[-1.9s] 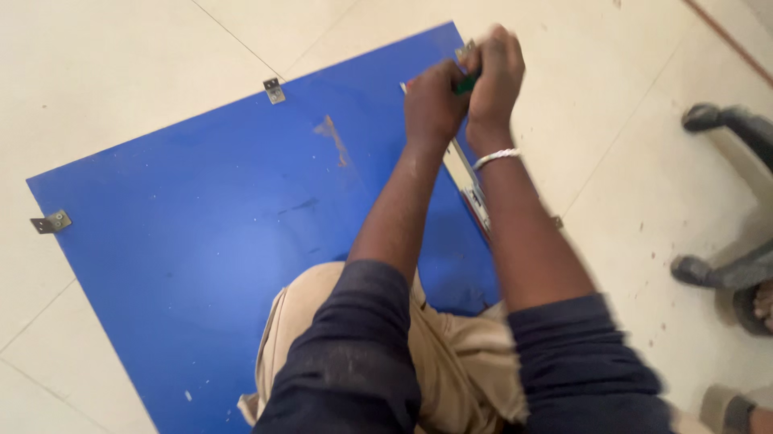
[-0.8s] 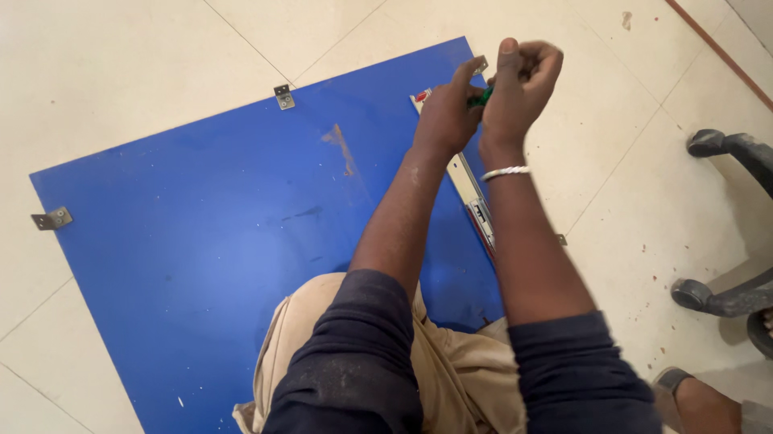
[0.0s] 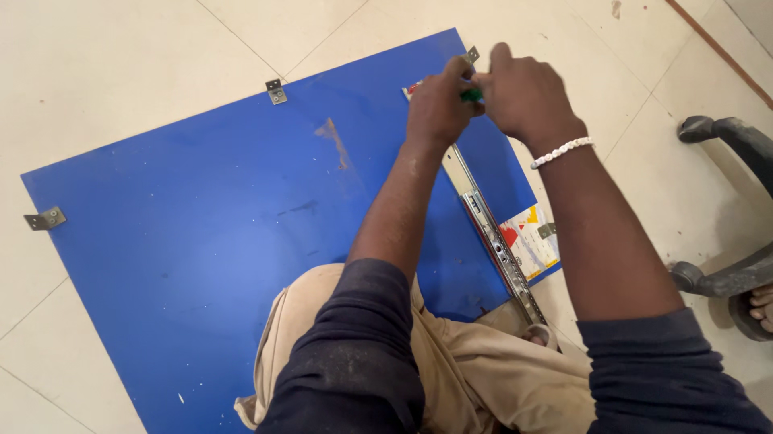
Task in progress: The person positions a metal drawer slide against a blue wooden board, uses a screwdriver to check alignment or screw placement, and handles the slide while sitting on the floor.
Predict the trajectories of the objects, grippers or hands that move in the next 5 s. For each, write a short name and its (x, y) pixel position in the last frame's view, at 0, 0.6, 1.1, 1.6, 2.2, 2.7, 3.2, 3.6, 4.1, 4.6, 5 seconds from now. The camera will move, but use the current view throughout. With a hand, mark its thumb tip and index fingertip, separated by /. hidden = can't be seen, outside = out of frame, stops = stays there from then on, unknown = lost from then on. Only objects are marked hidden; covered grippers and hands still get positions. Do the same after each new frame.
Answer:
green-handled screwdriver: (471, 94) (475, 97) (469, 95) (479, 85) (481, 84) (484, 79) (462, 89) (477, 87) (491, 84) (488, 83) (491, 90)
left hand: (482, 107)/(468, 74) (482, 114)/(475, 100) (480, 111)/(475, 93) (468, 103)/(465, 100) (466, 99)/(466, 93) (465, 102)/(470, 82) (469, 93)/(465, 89) (487, 102)/(475, 78) (492, 94)/(477, 75) (494, 104)/(474, 76) (461, 112)/(471, 104)
right hand: (481, 81)/(505, 73) (485, 82)/(509, 77) (497, 96)/(487, 93) (494, 73)/(492, 60) (505, 73)/(485, 67) (469, 76)/(473, 65) (468, 50)/(490, 45) (484, 92)/(483, 78) (493, 89)/(491, 86) (499, 81)/(503, 73) (495, 90)/(501, 67)

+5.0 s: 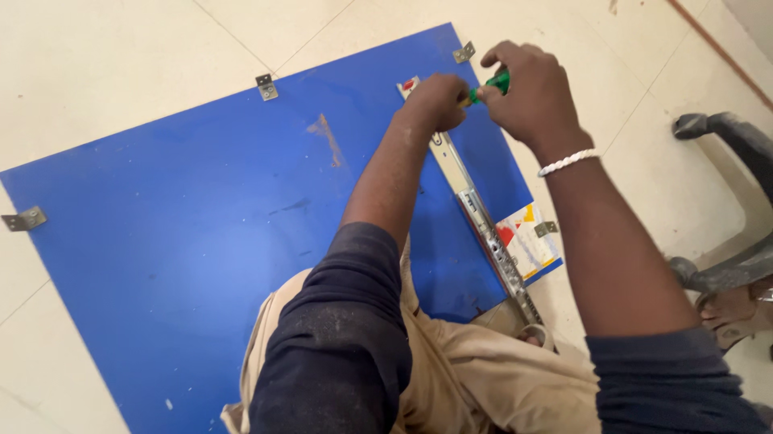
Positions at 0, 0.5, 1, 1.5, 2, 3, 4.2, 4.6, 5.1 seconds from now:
green-handled screwdriver: (481, 93) (486, 109) (611, 172) (542, 214) (548, 226) (521, 217) (586, 219) (530, 225) (549, 221)
left hand: (452, 114)/(463, 107) (430, 119)/(439, 118) (437, 106)/(446, 105) (412, 170)/(419, 166) (421, 197)/(405, 181) (456, 171)/(458, 171) (525, 128)/(519, 137) (519, 117)/(513, 132) (542, 123)/(534, 136)
right hand: (483, 92)/(488, 69) (488, 101)/(497, 91) (641, 182)/(667, 186) (563, 238)/(563, 236) (564, 242)/(563, 240) (580, 243)/(579, 241) (648, 250)/(630, 247) (543, 255)/(541, 248) (556, 249)/(551, 231)

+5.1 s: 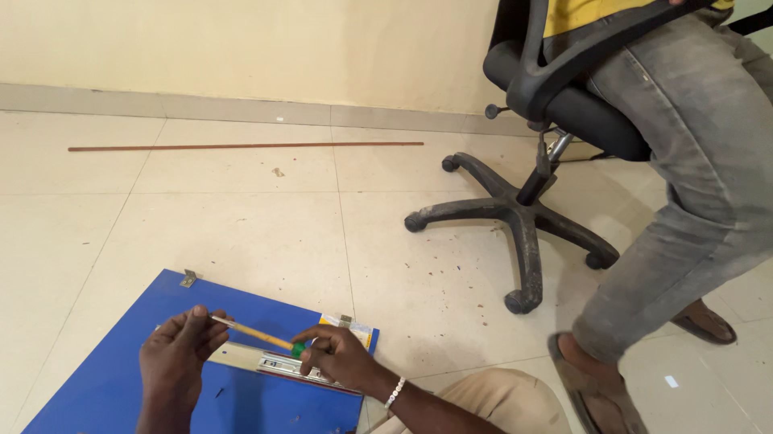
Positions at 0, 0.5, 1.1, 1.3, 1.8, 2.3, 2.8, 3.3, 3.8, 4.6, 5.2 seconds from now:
green-handled screwdriver: (280, 344) (281, 346) (285, 336) (290, 335) (264, 362) (294, 272) (421, 200) (285, 372) (266, 378) (258, 333) (259, 322)
left hand: (197, 308)/(209, 314) (201, 304)/(213, 313) (201, 309)/(213, 314) (207, 311)/(217, 316) (173, 319)/(193, 319) (166, 334)/(170, 324) (99, 364)/(103, 379) outside (217, 404)/(221, 406) (193, 373)/(200, 385) (262, 350)/(267, 367)
right hand: (301, 355)/(292, 344) (301, 358)/(293, 338) (311, 353)/(300, 335) (309, 353)/(302, 332) (282, 374)/(274, 365) (310, 305)/(304, 290) (399, 255)/(385, 251) (300, 389)/(304, 392) (281, 398)/(287, 390) (261, 371)/(268, 359) (266, 360)/(268, 354)

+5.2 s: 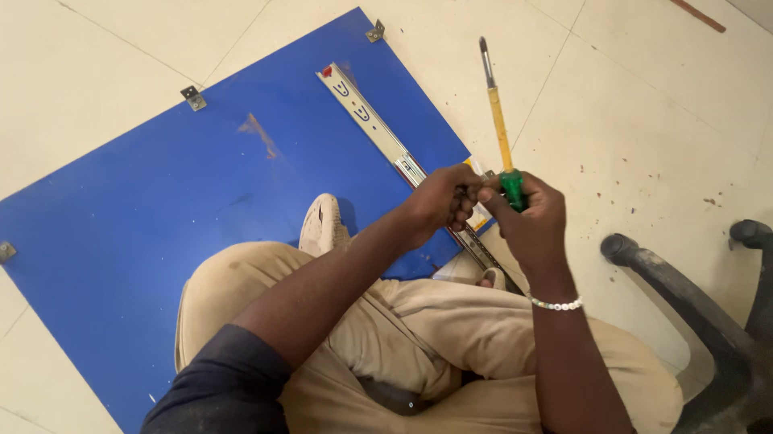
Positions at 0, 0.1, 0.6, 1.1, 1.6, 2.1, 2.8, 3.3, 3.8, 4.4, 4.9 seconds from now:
green-handled screwdriver: (505, 151) (491, 155) (515, 169) (495, 211) (499, 200) (495, 201) (488, 198) (482, 194) (482, 203) (481, 203) (486, 207)
left hand: (478, 176)/(472, 197) (468, 173)/(467, 194) (427, 136)/(425, 147) (437, 155)/(449, 146) (444, 159)/(449, 146) (450, 166)/(460, 159) (452, 165)/(460, 162) (438, 163)/(452, 157) (438, 168)/(452, 155) (441, 168)/(453, 155) (446, 151)/(453, 153)
right hand: (481, 192)/(485, 188) (470, 195)/(475, 189) (522, 194)/(527, 166) (496, 207)/(507, 193) (499, 198)/(514, 181) (493, 199)/(505, 189) (488, 192)/(498, 181) (490, 193)/(498, 183) (488, 201)/(497, 190) (487, 203)/(495, 194) (489, 209)/(498, 201)

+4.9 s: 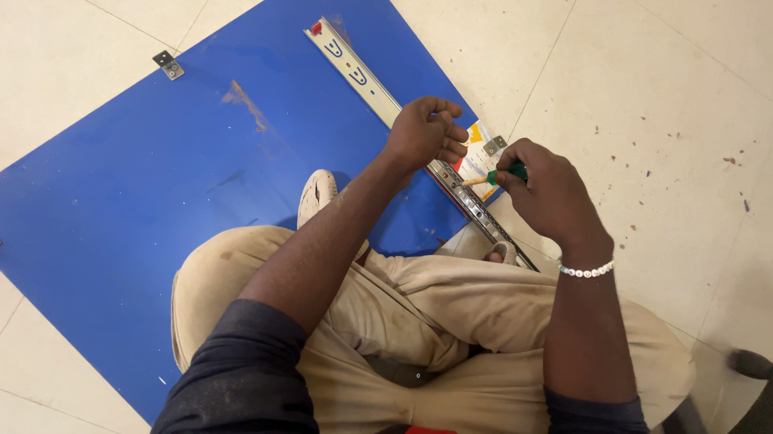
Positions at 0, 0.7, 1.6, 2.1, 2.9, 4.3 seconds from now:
green-handled screwdriver: (493, 177) (481, 163) (504, 126) (488, 182) (552, 201) (493, 187)
metal drawer slide: (431, 164) (431, 164) (431, 164) (433, 155) (438, 129) (555, 84)
left hand: (449, 113)/(457, 114) (451, 109)/(458, 121) (438, 115)/(450, 115) (450, 121)/(450, 129) (371, 64)/(386, 107) (536, 147)/(540, 65)
right hand: (497, 179)/(506, 169) (485, 154)/(500, 150) (508, 129)/(544, 112) (478, 201)/(485, 181) (487, 199)/(505, 170) (456, 200)/(482, 160)

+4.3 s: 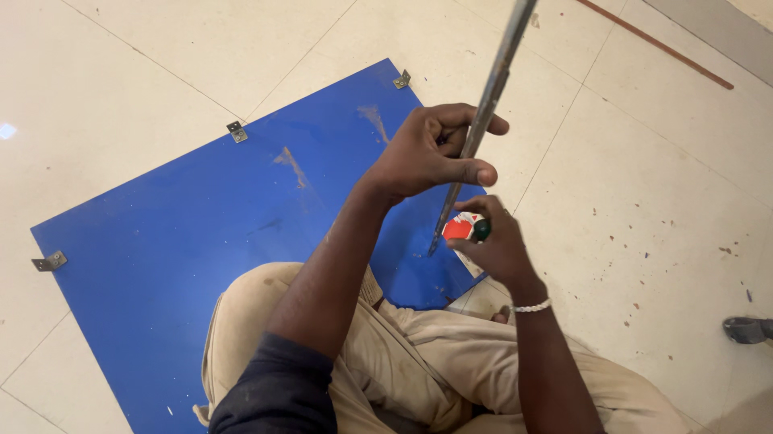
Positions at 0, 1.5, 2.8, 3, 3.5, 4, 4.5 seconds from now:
green-handled screwdriver: (481, 229) (563, 215) (555, 244) (609, 237) (636, 231) (678, 283) (732, 293)
metal drawer slide: (483, 118) (587, 178) (563, 219) (617, 204) (628, 196) (628, 221) (661, 209)
left hand: (497, 178)/(502, 125) (502, 238)/(504, 201) (524, 217)/(531, 209) (524, 213)/(530, 192) (495, 219)/(498, 193) (434, 202)/(420, 184) (427, 105)/(445, 128)
right hand: (449, 240)/(471, 205) (505, 193)/(542, 172) (501, 240)/(520, 192) (555, 210)/(606, 170) (604, 191)/(658, 179) outside/(745, 241) outside

